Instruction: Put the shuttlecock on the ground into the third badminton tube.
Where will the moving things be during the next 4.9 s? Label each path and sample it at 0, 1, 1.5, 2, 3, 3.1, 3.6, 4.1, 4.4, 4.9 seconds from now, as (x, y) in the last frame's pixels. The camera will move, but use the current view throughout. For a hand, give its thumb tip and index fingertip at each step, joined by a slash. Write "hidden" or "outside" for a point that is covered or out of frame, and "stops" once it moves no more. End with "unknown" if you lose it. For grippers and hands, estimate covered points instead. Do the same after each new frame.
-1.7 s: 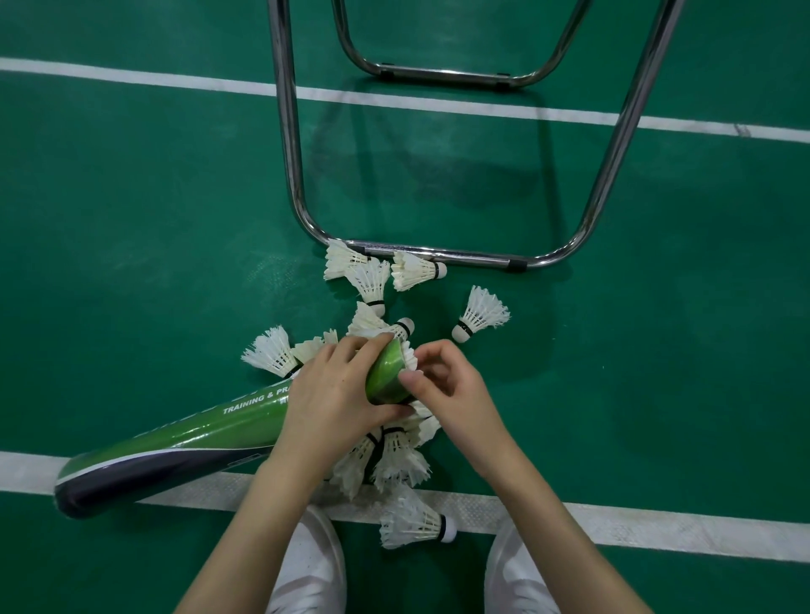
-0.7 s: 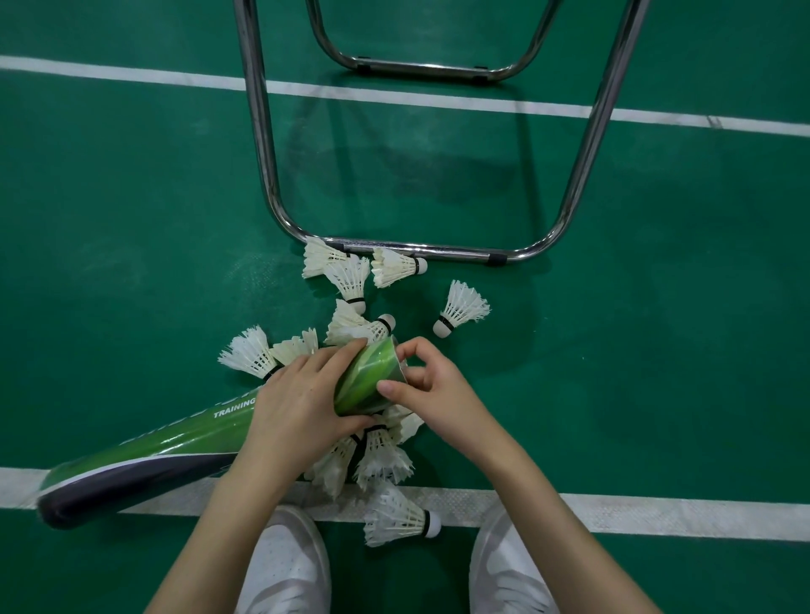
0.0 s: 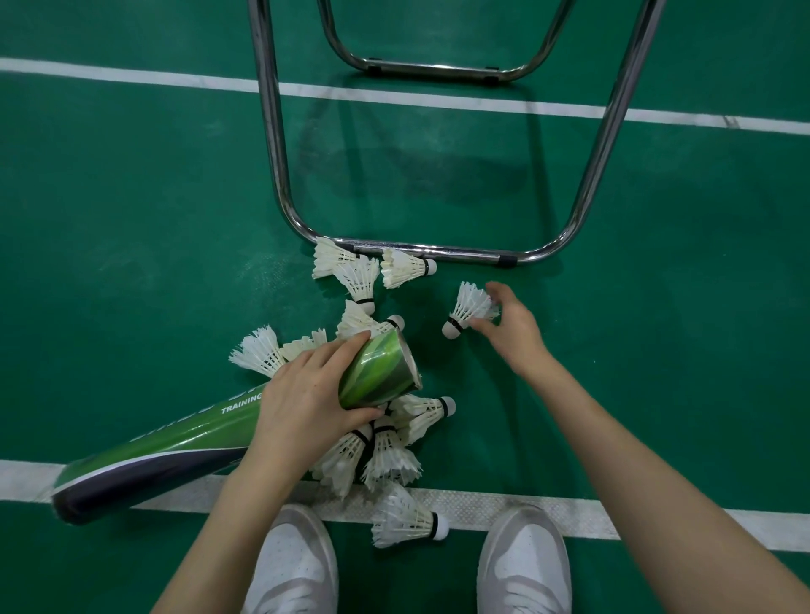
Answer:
green and black shuttlecock tube: (234, 428) (232, 433) (236, 436) (226, 440) (167, 452) (168, 451) (173, 453) (204, 454) (220, 455) (230, 456)
white feather shuttlecock: (470, 309) (412, 350) (412, 369) hidden hidden hidden hidden hidden hidden hidden
white feather shuttlecock: (383, 327) (383, 327) (383, 327) (383, 327) (387, 331) (394, 335) (424, 334) (447, 361) (410, 369) (412, 391)
left hand: (384, 414)/(366, 331) (379, 419)/(364, 337) (381, 426)/(370, 343) (373, 429)/(364, 344) (324, 425)/(304, 343) (324, 425)/(304, 343) (328, 428)/(309, 347) (356, 441)/(342, 357) (371, 441)/(358, 355) (375, 451)/(365, 364)
right hand: (469, 319)/(486, 286) (411, 363)/(405, 361) (389, 389)/(397, 369) (392, 385)/(386, 373) (386, 364)/(394, 334) (392, 363)/(406, 330) (421, 353)/(422, 333) (469, 364)/(469, 354) (420, 378)/(432, 361) (381, 418)/(398, 392)

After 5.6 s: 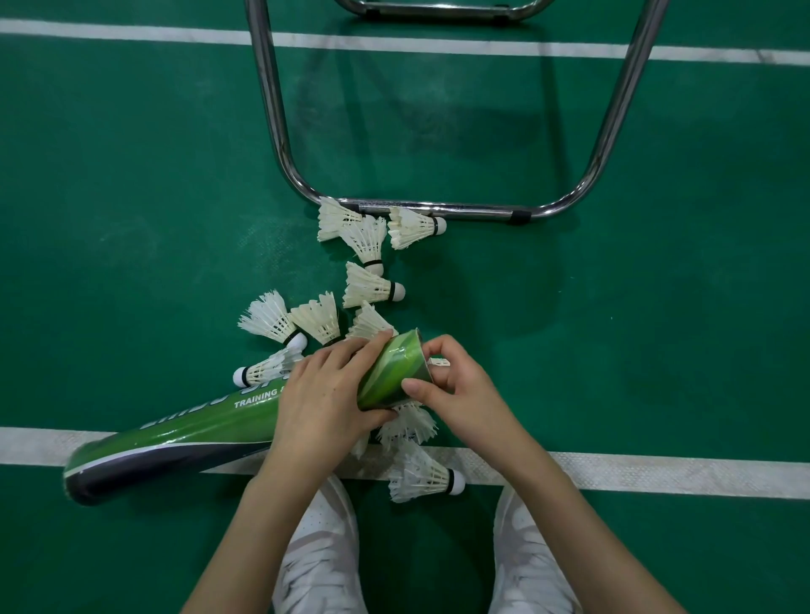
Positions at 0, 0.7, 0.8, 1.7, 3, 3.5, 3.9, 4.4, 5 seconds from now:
green and black shuttlecock tube: (246, 423) (217, 420) (218, 420) (222, 423) (236, 432) (239, 433) (240, 432) (237, 430) (190, 430)
white feather shuttlecock: hidden (435, 369) (441, 365) (504, 351) (422, 364) (425, 377) hidden hidden hidden
left hand: (391, 420)/(382, 331) (365, 403)/(348, 318) (365, 405)/(350, 321) (370, 409)/(354, 325) (380, 434)/(374, 344) (382, 437)/(376, 347) (382, 438)/(376, 348) (381, 427)/(373, 341) (341, 412)/(322, 329)
right hand: (400, 378)/(410, 364) (423, 391)/(427, 352) (427, 392)/(437, 350) (483, 378)/(495, 339) (416, 376)/(419, 364) (397, 398)/(421, 362) (399, 399)/(417, 372) (395, 388)/(394, 368) (386, 322)/(366, 294)

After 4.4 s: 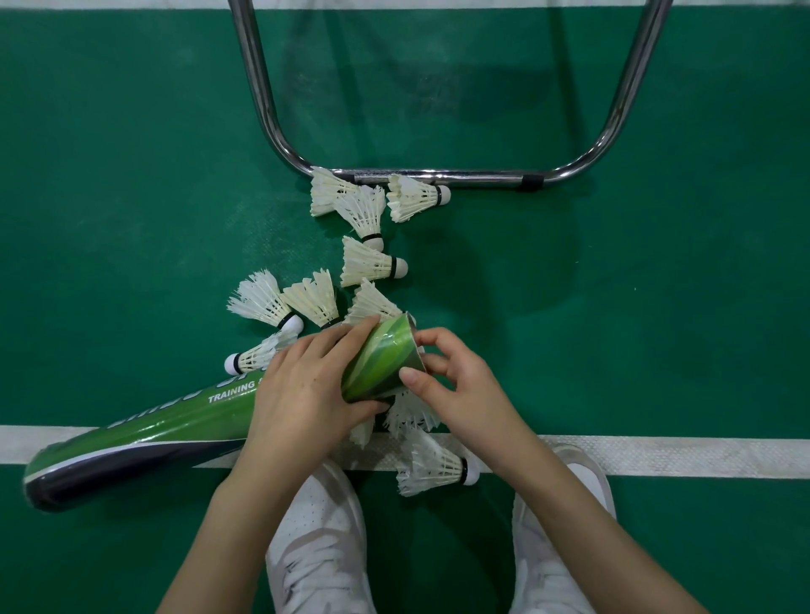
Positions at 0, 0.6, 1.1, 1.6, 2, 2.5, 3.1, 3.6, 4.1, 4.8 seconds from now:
green and black shuttlecock tube: (223, 418) (170, 420) (172, 422) (181, 424) (196, 428) (218, 429) (221, 431) (222, 432) (203, 426) (201, 433)
white feather shuttlecock: (375, 305) (379, 307) (392, 312) (446, 328) (422, 337) (409, 349) hidden hidden hidden hidden
white feather shuttlecock: (411, 409) (411, 409) (411, 409) (411, 409) (411, 409) (411, 409) (411, 409) (411, 409) (411, 409) (441, 382)
left hand: (382, 411)/(371, 317) (339, 396)/(314, 306) (342, 399)/(317, 309) (345, 406)/(324, 315) (359, 410)/(342, 318) (379, 420)/(367, 326) (381, 425)/(370, 330) (384, 425)/(371, 332) (367, 407)/(351, 317) (362, 415)/(349, 325)
right hand: (395, 368)/(395, 345) (385, 298)/(362, 267) (389, 319)/(376, 286) (447, 332)/(458, 322) (424, 337)/(436, 362) (377, 387)/(395, 368) (385, 386)/(387, 371) (387, 383)/(377, 355) (450, 380)/(438, 379) (450, 379)/(444, 370)

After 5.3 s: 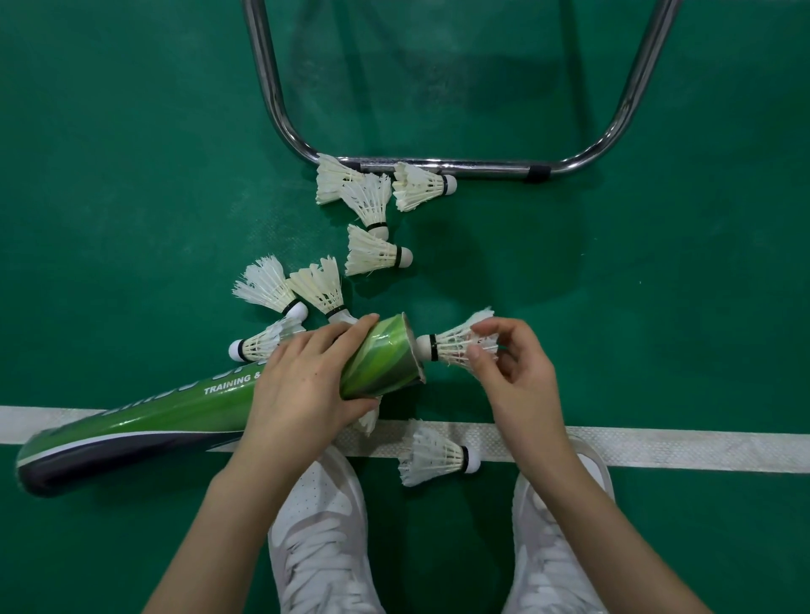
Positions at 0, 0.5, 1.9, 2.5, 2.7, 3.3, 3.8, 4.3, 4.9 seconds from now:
green and black shuttlecock tube: (219, 408) (234, 405) (227, 408) (165, 407) (165, 408) (197, 414) (197, 411) (213, 413) (228, 413)
white feather shuttlecock: (457, 342) (431, 333) hidden hidden hidden hidden hidden hidden hidden
white feather shuttlecock: (386, 331) (386, 331) (386, 331) (386, 331) (375, 334) (461, 336) (465, 341) (458, 333) (423, 344)
left hand: (378, 406)/(372, 313) (385, 413)/(386, 317) (378, 416)/(381, 322) (320, 390)/(302, 301) (322, 394)/(305, 303) (358, 405)/(349, 309) (356, 402)/(348, 307) (374, 405)/(362, 313) (387, 415)/(379, 320)
right hand: (467, 344)/(470, 334) (433, 351)/(425, 349) (394, 380)/(377, 356) (398, 340)/(388, 305) (405, 343)/(397, 311) (460, 369)/(494, 312) (473, 330)/(480, 316) (466, 329)/(478, 336) (408, 358)/(410, 360)

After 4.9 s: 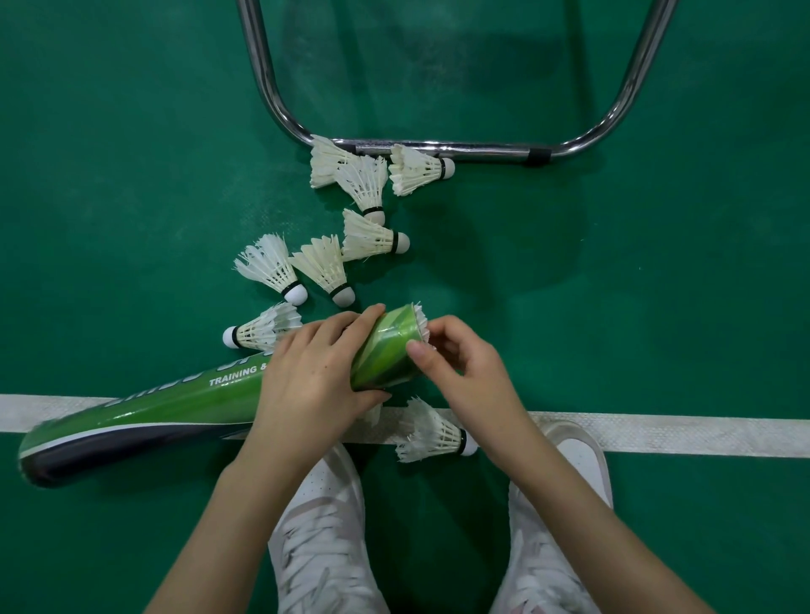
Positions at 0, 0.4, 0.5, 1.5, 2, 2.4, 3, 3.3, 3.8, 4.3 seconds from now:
green and black shuttlecock tube: (221, 400) (226, 403) (224, 401) (210, 386) (207, 382) (211, 386) (210, 389) (211, 392) (211, 397) (211, 398)
white feather shuttlecock: (373, 237) (373, 237) (373, 237) (373, 237) (359, 232) (407, 251) (450, 295) (441, 308) (412, 326) (408, 325)
left hand: (384, 402)/(375, 306) (386, 404)/(378, 310) (385, 404)/(374, 309) (382, 374)/(367, 280) (373, 362)/(356, 274) (376, 368)/(362, 280) (381, 373)/(365, 285) (381, 376)/(365, 286) (381, 380)/(367, 293) (381, 384)/(368, 294)
right hand: (405, 344)/(407, 346) (394, 361)/(407, 345) (393, 360)/(400, 344) (410, 277)/(406, 280) (391, 247)/(336, 221) (411, 247)/(403, 221) (452, 293)/(460, 288) (447, 307)/(448, 306) (374, 348)/(390, 330) (378, 351)/(388, 335)

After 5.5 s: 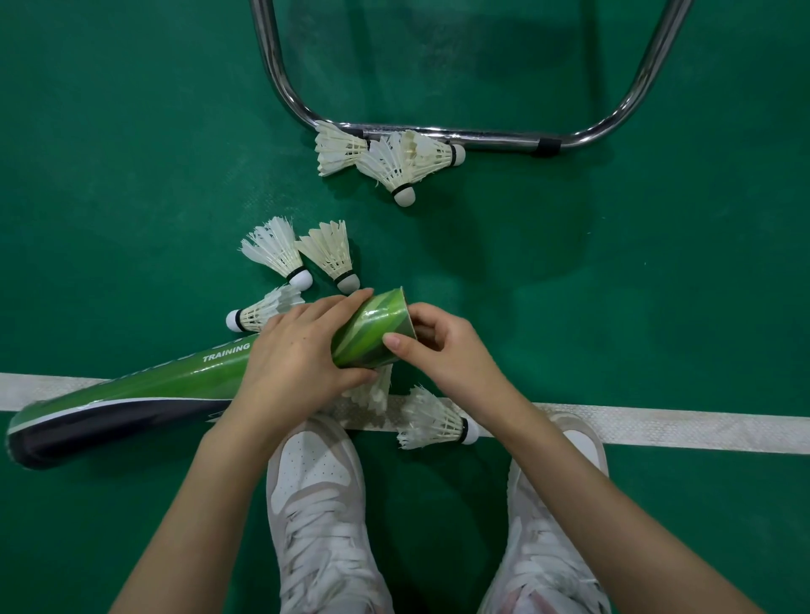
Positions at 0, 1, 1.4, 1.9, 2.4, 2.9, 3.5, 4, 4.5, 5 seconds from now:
green and black shuttlecock tube: (213, 381) (182, 376) (183, 379) (201, 386) (202, 387) (202, 389) (222, 389) stops
white feather shuttlecock: (366, 390) (373, 346) (406, 316) (441, 292) (431, 286) (449, 289) (421, 317) (428, 331) hidden hidden
left hand: (380, 373)/(369, 284) (343, 359)/(324, 272) (345, 366)/(329, 279) (369, 373)/(355, 287) (371, 376)/(357, 290) (371, 375)/(358, 288) (394, 385)/(383, 295) (392, 395)/(385, 305) (389, 382)/(378, 292) (390, 387)/(380, 295)
right hand: (385, 336)/(376, 317) (384, 371)/(382, 312) (444, 313)/(434, 309) (478, 308)/(471, 309) (437, 301)/(438, 294) (467, 300)/(457, 290) (414, 339)/(406, 341) (397, 364)/(407, 346) (396, 349)/(392, 334) (397, 350)/(382, 340)

